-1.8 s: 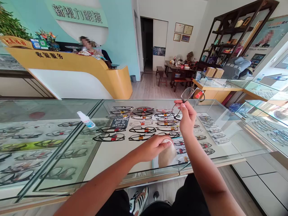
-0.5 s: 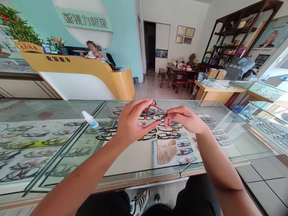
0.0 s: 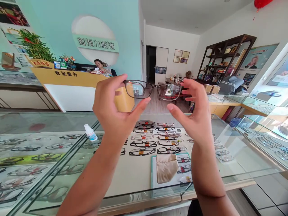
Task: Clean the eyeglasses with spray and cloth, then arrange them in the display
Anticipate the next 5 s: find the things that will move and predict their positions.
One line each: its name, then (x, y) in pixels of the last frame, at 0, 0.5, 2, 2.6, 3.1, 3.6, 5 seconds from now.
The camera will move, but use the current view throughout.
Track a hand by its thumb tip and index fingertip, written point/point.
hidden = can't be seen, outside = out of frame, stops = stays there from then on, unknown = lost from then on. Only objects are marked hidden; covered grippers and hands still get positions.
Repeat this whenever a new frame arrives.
left hand: (149, 100)/(128, 75) (145, 100)/(126, 77) (154, 104)/(134, 86) (153, 106)/(130, 83) (152, 105)/(132, 83) (147, 102)/(128, 81) (148, 105)/(128, 82)
right hand: (171, 102)/(182, 76) (165, 102)/(173, 88) (162, 103)/(170, 92) (160, 102)/(170, 92) (161, 102)/(172, 91) (162, 102)/(172, 88) (162, 104)/(170, 91)

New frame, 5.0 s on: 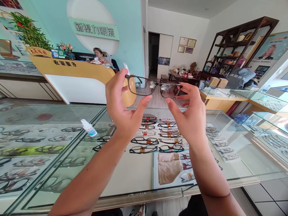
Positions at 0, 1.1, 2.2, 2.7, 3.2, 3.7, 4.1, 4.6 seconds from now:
left hand: (151, 102)/(125, 71) (154, 103)/(127, 72) (162, 111)/(130, 78) (152, 103)/(125, 73) (151, 106)/(125, 72) (152, 103)/(122, 74) (152, 104)/(120, 74) (154, 104)/(125, 74)
right hand: (168, 100)/(179, 85) (168, 101)/(179, 84) (165, 100)/(177, 84) (168, 101)/(178, 82) (167, 101)/(177, 79) (171, 97)/(178, 79) (183, 88)/(176, 85) (187, 88)/(179, 87)

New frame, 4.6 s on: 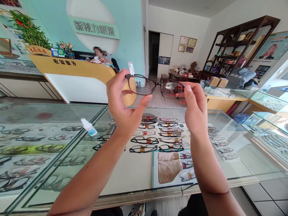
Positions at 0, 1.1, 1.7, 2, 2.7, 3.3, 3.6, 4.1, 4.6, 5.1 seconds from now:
dark-framed eyeglasses with red tag: (157, 86) (158, 87) (157, 88) (157, 88) (168, 106) (168, 104) (168, 103) (164, 101) (162, 93) (151, 91)
left hand: (154, 104)/(125, 73) (153, 101)/(131, 74) (152, 105)/(133, 73) (152, 104)/(133, 73) (166, 119)/(158, 90) (165, 116)/(157, 88) (165, 111)/(157, 85) (162, 110)/(156, 86) (162, 100)/(163, 101) (151, 94)/(150, 95)
right hand: (187, 87)/(179, 87) (185, 87)/(181, 90) (185, 88)/(178, 90) (183, 89)/(177, 89) (169, 105)/(170, 111) (170, 104)/(169, 110) (170, 101)/(169, 106) (165, 100)/(165, 106) (164, 96)/(161, 95) (158, 105)/(153, 104)

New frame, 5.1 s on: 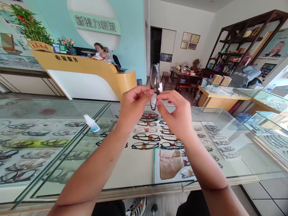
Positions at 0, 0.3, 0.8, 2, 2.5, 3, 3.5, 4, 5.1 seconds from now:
dark-framed eyeglasses with red tag: (155, 88) (143, 105) (116, 125) (119, 130) stops
thin-framed eyeglasses with yellow tag: (123, 119) (123, 119) (123, 119) (123, 119) (122, 123) (122, 114) (153, 95) (167, 96) (139, 82)
left hand: (154, 91)/(153, 92) (147, 103)/(146, 103) (121, 123)/(121, 123) (120, 124)/(123, 124) (120, 124)/(125, 124) (123, 112)/(129, 111) (148, 107)/(154, 98) (162, 103)/(162, 97) (139, 82)/(138, 86)
right hand: (161, 102)/(156, 101) (175, 99)/(172, 100) (172, 100)/(171, 102) (167, 103)/(166, 104) (167, 103)/(164, 106) (159, 110)/(155, 111) (152, 105)/(153, 110) (170, 106)/(173, 110) (170, 98)/(171, 103)

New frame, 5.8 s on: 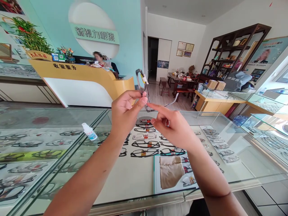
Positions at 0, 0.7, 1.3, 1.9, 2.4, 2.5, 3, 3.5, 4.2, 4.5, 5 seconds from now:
thin-framed eyeglasses with yellow tag: (145, 93) (153, 96) (157, 98) (156, 98) (162, 98) (165, 98) (185, 94) (175, 113) (157, 126) (155, 128) (154, 128)
small white spray bottle: (90, 132) (90, 132) (90, 132) (90, 132) (90, 132) (90, 132) (86, 130) (127, 115) (144, 135) stops
left hand: (148, 98)/(143, 97) (154, 104)/(151, 102) (159, 108)/(154, 106) (159, 109)/(153, 105) (136, 102)/(132, 100) (114, 106)/(106, 102) (96, 128)/(88, 126) (135, 112)/(130, 112) (137, 118)/(145, 138) (142, 119)/(145, 137) (147, 120)/(147, 136)
right hand: (153, 122)/(143, 108) (168, 107)/(171, 85) (153, 116)/(151, 104) (154, 114)/(152, 111) (154, 111)/(154, 112) (158, 109)/(157, 111) (181, 103)/(178, 112) (173, 119)/(167, 122) (158, 131)/(155, 137) (156, 132)/(156, 140) (156, 132)/(154, 141)

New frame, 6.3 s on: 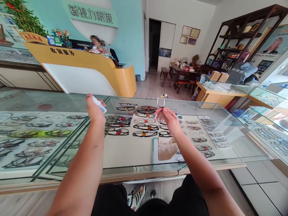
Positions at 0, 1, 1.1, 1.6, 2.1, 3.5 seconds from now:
thin-framed eyeglasses with yellow tag: (161, 109) (161, 109) (163, 108) (172, 103) (171, 102) (175, 101)
small white spray bottle: (99, 105) hidden hidden (102, 113) stops
beige cleaning cloth: (167, 149) (167, 149) (167, 149) (167, 149) (169, 150) (164, 139)
left hand: (89, 91)/(100, 101) (91, 99)/(93, 100) (89, 102)/(87, 102) (169, 135)/(167, 137) (173, 144)/(169, 143) (169, 127)/(163, 130)
right hand: (163, 108)/(157, 113) (163, 107)/(157, 113) (165, 106)/(159, 112) (174, 101)/(167, 105) (173, 102)/(165, 106) (177, 101)/(169, 105)

